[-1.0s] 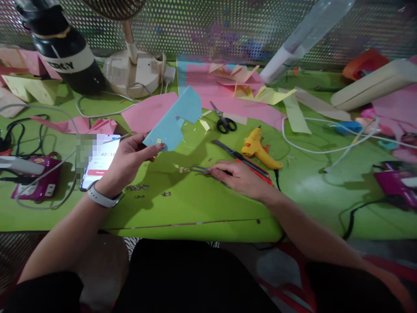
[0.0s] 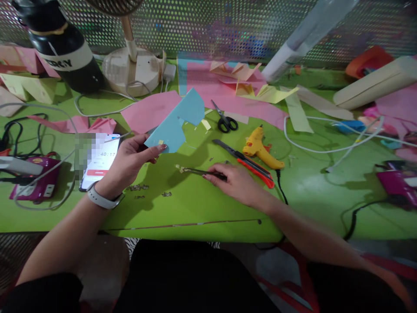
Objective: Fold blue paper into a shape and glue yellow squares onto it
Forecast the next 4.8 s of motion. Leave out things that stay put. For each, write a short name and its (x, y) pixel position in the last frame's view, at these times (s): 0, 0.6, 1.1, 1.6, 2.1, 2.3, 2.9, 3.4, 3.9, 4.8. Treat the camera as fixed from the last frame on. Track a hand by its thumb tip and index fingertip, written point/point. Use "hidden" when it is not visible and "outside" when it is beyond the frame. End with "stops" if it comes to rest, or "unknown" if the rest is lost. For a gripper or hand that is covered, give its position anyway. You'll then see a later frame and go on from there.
blue paper glasses cutout: (176, 123) (177, 124) (185, 133) (188, 137) (189, 137) (190, 137) (191, 138) (190, 138) (192, 141) (193, 141)
metal tweezers: (205, 173) (204, 175) (211, 165) (205, 159) (206, 159) (205, 159) (206, 160) (206, 160) (206, 161) (209, 161)
small yellow paper square: (182, 170) (182, 170) (189, 161) (181, 155) (182, 154) (182, 154) (182, 155) (182, 156) stops
left hand: (166, 149)/(163, 149) (167, 150)/(162, 151) (174, 161)/(169, 156) (176, 164)/(173, 158) (177, 165)/(173, 160) (178, 165)/(173, 161) (176, 166)/(173, 162) (177, 167)/(173, 162) (177, 168)/(174, 163) (178, 163)/(171, 165)
right hand: (205, 176)/(206, 178) (204, 177)/(206, 180) (213, 168)/(219, 175) (206, 163)/(210, 169) (205, 164)/(210, 169) (205, 164)/(209, 170) (205, 164)/(209, 170) (205, 165)/(208, 170) (207, 166)/(209, 170) (210, 166)/(212, 170)

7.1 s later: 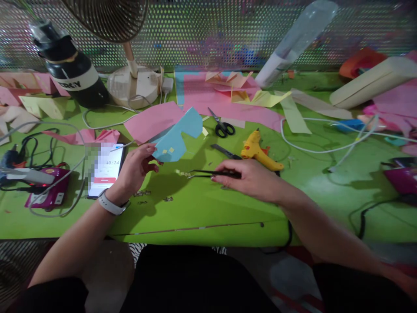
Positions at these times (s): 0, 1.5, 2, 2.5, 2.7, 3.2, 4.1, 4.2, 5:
blue paper glasses cutout: (178, 136) (186, 144) (188, 145) (188, 146) (189, 146) (186, 147) (182, 140) (182, 140) (178, 137)
metal tweezers: (212, 173) (199, 195) (199, 195) (199, 195) (199, 195) (199, 195) (199, 195) (199, 195) (206, 165)
yellow hot glue gun: (257, 151) (222, 162) (214, 165) (207, 168) (205, 169) (203, 169) (256, 148) (253, 149) (254, 153)
small yellow paper square: (171, 150) (181, 157) hidden hidden hidden hidden (178, 153) (178, 153) (176, 150)
left hand: (156, 149)/(160, 150) (172, 166)/(168, 160) (174, 169)/(171, 162) (174, 170)/(172, 162) (175, 170)/(172, 162) (175, 170)/(172, 163) (167, 160)/(164, 155) (166, 160)/(163, 154) (165, 157)/(162, 152)
right hand: (212, 180)/(212, 179) (212, 182)/(220, 173) unknown

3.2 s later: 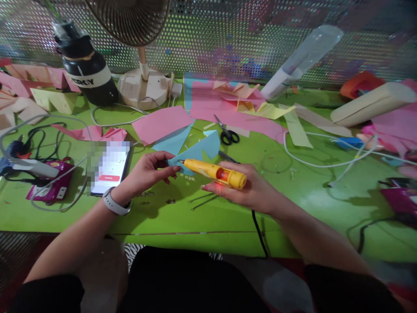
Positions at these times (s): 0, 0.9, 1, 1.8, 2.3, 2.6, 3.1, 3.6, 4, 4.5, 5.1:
blue paper glasses cutout: (195, 150) (192, 143) (193, 143) (189, 140) (191, 141) (190, 141) (191, 142) (191, 143) (191, 143) (192, 143) (195, 147)
metal tweezers: (205, 199) (205, 199) (205, 199) (216, 170) (217, 175) (216, 178) (215, 180) (215, 181) (215, 181) (215, 182) (223, 174)
yellow hot glue gun: (215, 173) (262, 157) (259, 158) (263, 161) stops
small yellow paper square: (191, 179) (191, 179) (191, 179) (191, 179) (191, 179) (191, 179) (191, 179) (191, 179) (191, 179) (194, 178) (196, 170)
left hand: (183, 172)/(180, 165) (176, 161)/(172, 156) (176, 161)/(172, 155) (174, 158)/(171, 154) (176, 159)/(171, 155) (175, 159)/(172, 155) (176, 160)/(173, 155) (176, 160)/(173, 155) (177, 160)/(173, 156) (177, 160)/(174, 157) (179, 165)/(177, 157)
right hand: (205, 190)/(222, 188) (250, 162)/(264, 161) (254, 165)/(264, 161) (220, 178)/(215, 174) (220, 175)/(224, 185) (217, 180)/(215, 182) (214, 183)/(212, 181) (213, 185)/(211, 182) (214, 187)/(212, 183) (214, 186)/(212, 184) (223, 180)/(224, 182)

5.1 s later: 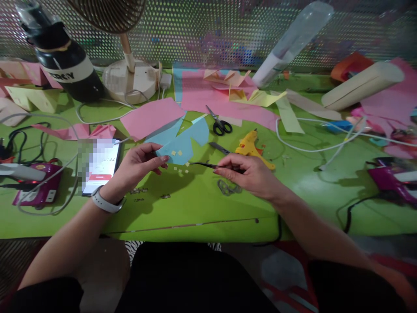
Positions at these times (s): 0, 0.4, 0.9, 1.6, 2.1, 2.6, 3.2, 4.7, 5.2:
metal tweezers: (212, 166) (196, 156) stops
small yellow paper square: (187, 163) (170, 154) stops
right hand: (214, 172)/(216, 174) (198, 162)/(202, 165) (195, 162)/(200, 166) (195, 164)/(200, 167) stops

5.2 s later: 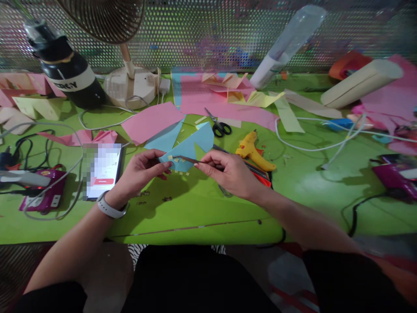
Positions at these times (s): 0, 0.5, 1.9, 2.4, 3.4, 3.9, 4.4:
metal tweezers: (196, 162) (196, 160) (223, 127) (224, 131) (229, 138) stops
small yellow paper square: hidden (183, 161) (167, 160) (167, 154) (163, 151) (165, 147) (165, 147)
small yellow paper square: (170, 158) (169, 158) (154, 156) (156, 150) (153, 144) stops
left hand: (173, 166)/(170, 161) (171, 164)/(169, 162) (136, 135)/(155, 149) (162, 157)/(128, 118) (137, 136)/(139, 123) (143, 141)/(143, 126) (146, 144)/(148, 128)
right hand: (195, 167)/(201, 172) (197, 165)/(202, 169) (212, 143)/(223, 143) (210, 144)/(223, 146) stops

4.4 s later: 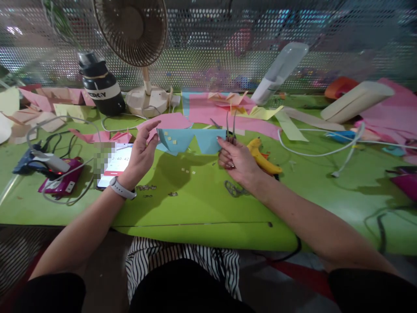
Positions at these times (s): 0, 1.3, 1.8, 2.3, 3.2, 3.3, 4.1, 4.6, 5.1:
blue paper glasses cutout: (193, 139) (189, 152) (189, 152) (189, 152) (193, 153) (192, 154) (187, 154) (191, 154) (191, 155)
metal tweezers: (231, 130) (223, 131) (213, 187) (216, 192) stops
yellow hot glue gun: (261, 156) (261, 156) (261, 156) (258, 152) (237, 159) (230, 160) (223, 164) stops
small yellow paper square: (175, 142) (172, 157) (172, 157) (172, 157) hidden hidden hidden hidden hidden
small yellow paper square: (166, 135) (164, 151) (164, 151) (164, 151) hidden hidden hidden hidden hidden
left hand: (159, 136)/(161, 122) (155, 140)/(159, 125) (160, 139)/(161, 126) (164, 136)/(165, 123) (191, 150)/(198, 141) (191, 150)/(199, 141) (186, 135)/(193, 134) (191, 150)/(197, 145) (190, 150)/(198, 145)
right hand: (216, 140)/(228, 146) (221, 136)/(224, 143) (218, 187)/(217, 183) (262, 163)/(264, 159) (230, 175)/(239, 164) (223, 177)/(234, 166) (216, 176)/(227, 170) stops

